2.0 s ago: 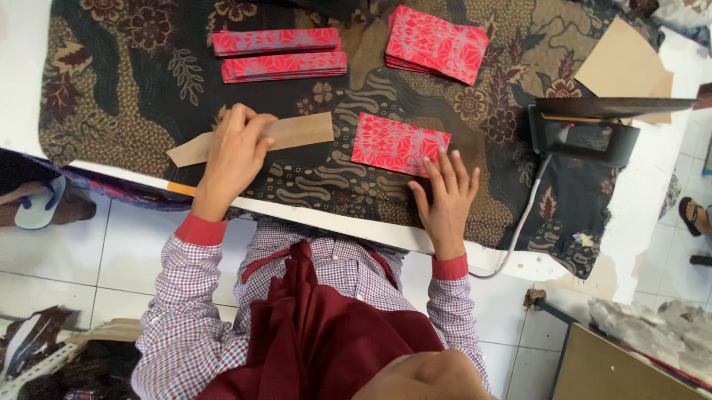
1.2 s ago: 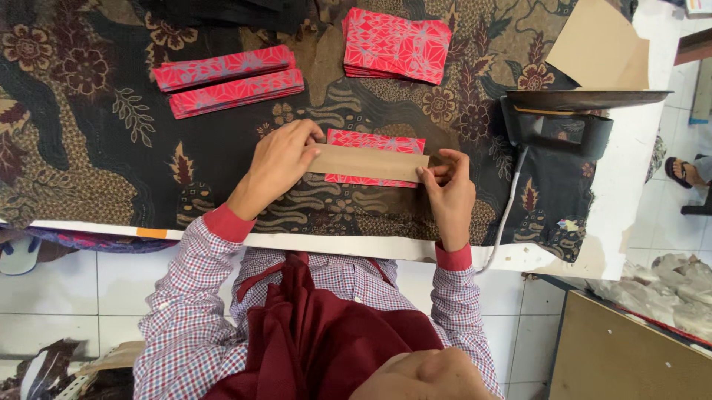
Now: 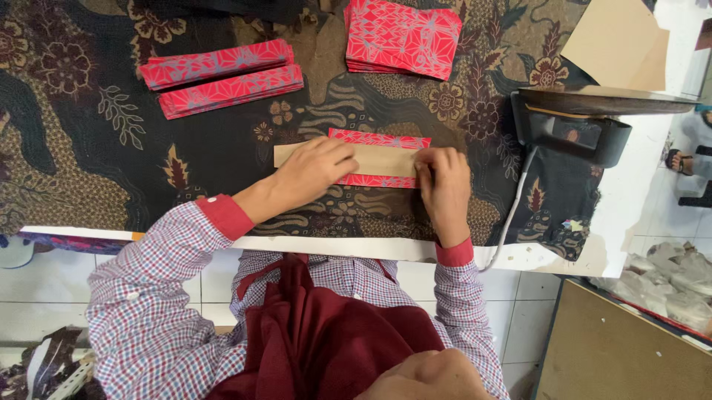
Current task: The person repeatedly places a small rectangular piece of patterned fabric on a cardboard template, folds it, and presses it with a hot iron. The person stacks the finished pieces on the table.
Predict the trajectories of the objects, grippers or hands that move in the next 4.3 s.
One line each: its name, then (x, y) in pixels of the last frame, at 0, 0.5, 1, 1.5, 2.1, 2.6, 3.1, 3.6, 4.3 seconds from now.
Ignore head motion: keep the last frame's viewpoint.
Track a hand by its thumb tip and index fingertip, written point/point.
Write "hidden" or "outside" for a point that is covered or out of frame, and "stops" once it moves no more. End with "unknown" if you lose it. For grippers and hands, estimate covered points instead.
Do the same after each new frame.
electric clothes iron: (590, 120) (590, 120) (590, 120) (590, 120) (590, 120) (594, 108) (428, 177) (393, 145) (414, 194)
left hand: (338, 175)/(352, 165) (356, 175)/(357, 169) (354, 166)/(365, 152) (355, 167)/(385, 145) (375, 167)/(392, 146) (374, 165)/(391, 144) (376, 164)/(386, 150) (336, 172)/(328, 161) (336, 167)/(326, 160)
right hand: (419, 163)/(421, 157) (409, 180)/(414, 172) (408, 175)/(418, 159) (409, 175)/(409, 148) (427, 170)/(431, 160) (580, 126)/(600, 117) (428, 171)/(460, 179) (381, 154)/(412, 140) (398, 201)/(423, 192)

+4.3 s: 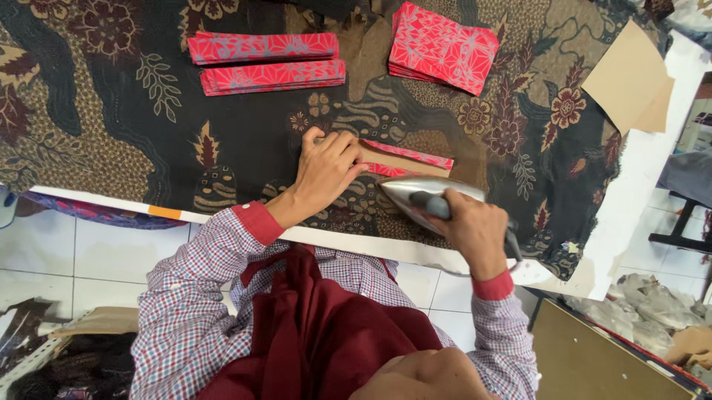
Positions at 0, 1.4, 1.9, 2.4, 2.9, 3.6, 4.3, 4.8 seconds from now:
long brown cardboard template: (375, 159) (369, 163) (248, 147) (233, 152) stops
electric clothes iron: (438, 204) (559, 163) stops
left hand: (365, 168)/(357, 161) (341, 149)/(349, 142) (202, 131)/(209, 113) (373, 185)/(375, 178) (376, 184)/(382, 175) (373, 167)/(378, 158) (390, 178)/(405, 167) (393, 185)/(415, 165)
right hand: (421, 209)/(446, 203) (444, 193)/(455, 184) (439, 192)/(445, 187) (412, 196)/(421, 180) (422, 194)/(430, 172) (432, 175)/(441, 178) (434, 173)/(442, 176) (443, 181)/(456, 187)

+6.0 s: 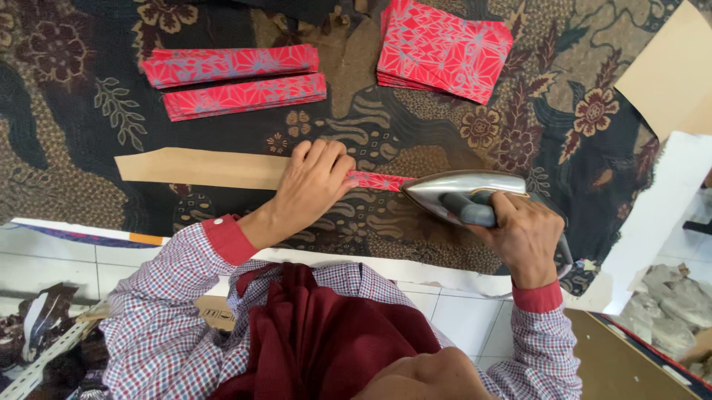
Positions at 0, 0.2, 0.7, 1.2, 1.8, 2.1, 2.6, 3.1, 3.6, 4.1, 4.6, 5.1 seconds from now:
electric clothes iron: (471, 200) (468, 200) (469, 200) (428, 195) (401, 192) (433, 202) (587, 210) (611, 179) stops
red patterned fabric piece: (384, 182) (381, 182) (380, 183) (363, 181) (363, 184) (363, 186) (384, 196) (381, 199) (266, 130) hidden hidden hidden
red patterned fabric piece: (445, 49) (445, 49) (445, 49) (445, 49) (445, 49) (445, 49) (445, 49) (445, 49) (445, 49) (445, 49) (451, 30) (457, 26)
left hand: (352, 186)/(348, 168) (351, 186)/(341, 171) (349, 184)/(341, 171) (343, 177)/(338, 166) (330, 186)/(345, 178) (343, 193)/(351, 178) (350, 186)/(349, 175) (342, 189)/(346, 182) (198, 133)/(191, 122) (285, 204)/(273, 194) outside outside
right hand: (468, 220)/(483, 198) (466, 219)/(483, 197) (466, 220)/(483, 198) (418, 211)/(442, 199) (389, 209)/(419, 199) (424, 212)/(457, 209) (614, 226)/(601, 218) (494, 215)/(522, 205) (332, 122)/(335, 109) (354, 85)/(374, 73) (431, 80)/(436, 63) (445, 62)/(445, 59)

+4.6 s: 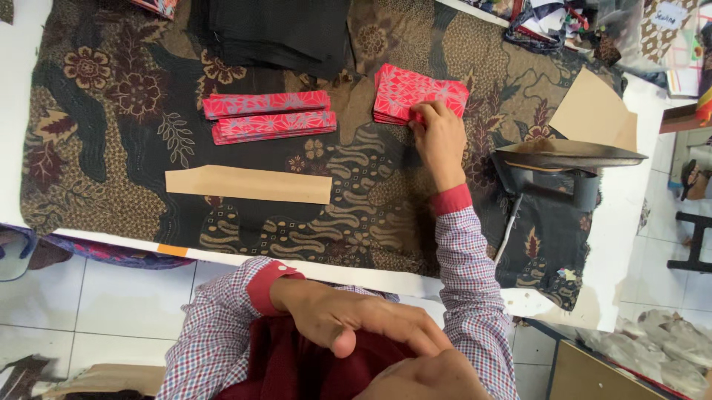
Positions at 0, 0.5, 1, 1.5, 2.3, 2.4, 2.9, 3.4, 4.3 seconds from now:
long brown cardboard template: (249, 184) (249, 184) (249, 184) (249, 184) (249, 184) (249, 184) (245, 193) (346, 219) (357, 214)
red patterned fabric piece: (421, 94) (424, 91) (423, 90) (410, 94) (416, 118) (414, 129) (380, 218) stops
left hand: (333, 342)/(431, 365) (351, 336)/(442, 361) (393, 308)/(429, 297) (389, 228)/(399, 211) (395, 98)/(398, 88) (380, 139)/(386, 126) (289, 203)/(285, 171) (355, 220)/(362, 206) (329, 205)/(326, 194)
right hand: (412, 122)/(414, 110) (420, 108)/(420, 107) (417, 107)/(423, 102) (427, 101)/(433, 94) (455, 119)/(456, 111) (451, 152)/(452, 144) (411, 241)/(407, 227) (414, 227)/(414, 221) (425, 219)/(445, 211)

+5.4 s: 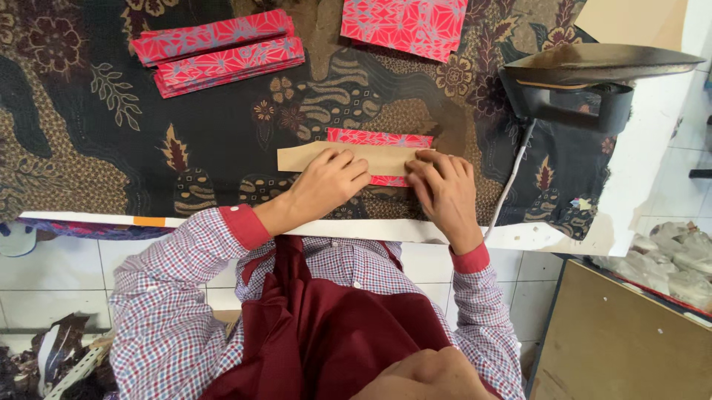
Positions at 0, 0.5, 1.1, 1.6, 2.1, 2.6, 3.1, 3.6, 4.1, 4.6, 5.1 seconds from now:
electric clothes iron: (586, 81) (586, 81) (586, 81) (586, 81) (586, 81) (492, 145) (422, 164) (380, 139) (428, 192) (384, 183) (513, 149)
left hand: (357, 186)/(363, 177) (362, 176)/(365, 169) (361, 158)/(387, 130) (379, 177)/(392, 145) (370, 167)/(387, 148) (372, 167)/(383, 148) (365, 173)/(363, 161) (340, 178)/(332, 169) (339, 173)/(330, 168) (318, 156)/(322, 148) (318, 168)/(321, 144)
right hand: (413, 179)/(414, 163) (414, 178)/(420, 174) (412, 176)/(418, 130) (411, 174)/(410, 153) (523, 141)/(557, 141) (505, 158)/(518, 151) (425, 168)/(458, 160) (364, 153)/(401, 140) (418, 210)/(445, 197) (372, 199)/(398, 189) (521, 159)/(524, 159)

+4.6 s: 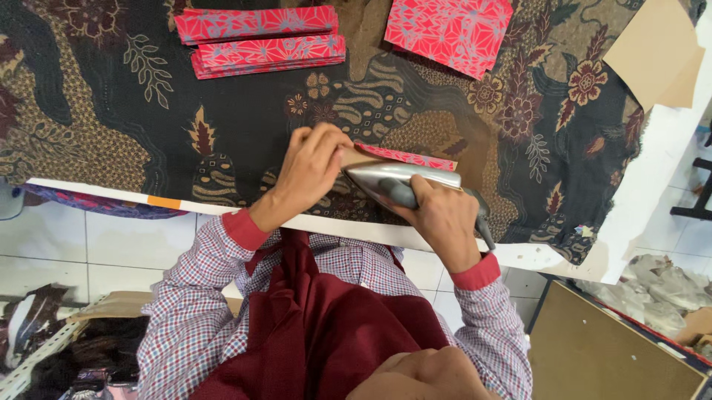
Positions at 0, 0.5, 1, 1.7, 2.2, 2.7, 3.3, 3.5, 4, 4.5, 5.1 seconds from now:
long brown cardboard template: (376, 162) (374, 169) (374, 168) (244, 141) stops
electric clothes iron: (405, 187) (535, 169) (578, 147) (578, 147) (578, 147) (578, 147) (578, 147) (578, 147) (578, 147) (578, 147) (483, 195)
left hand: (343, 153)/(349, 145) (339, 164)/(347, 141) (341, 163)/(349, 149) (300, 161)/(305, 146) (376, 185)/(383, 176) (382, 173)/(386, 167) (379, 164)/(384, 157) (378, 164)/(384, 157) (397, 180)/(415, 167) (394, 178)/(416, 162) (398, 173)/(409, 166)
right hand: (390, 201)/(417, 194) (542, 180)/(542, 180) (469, 193)/(480, 188) (432, 204)/(427, 191) (410, 197)/(432, 169) (436, 182)/(441, 173) (439, 171)/(447, 174) (438, 172)/(447, 174) (437, 171)/(448, 173) (516, 173)/(542, 185) (471, 208)/(501, 206)

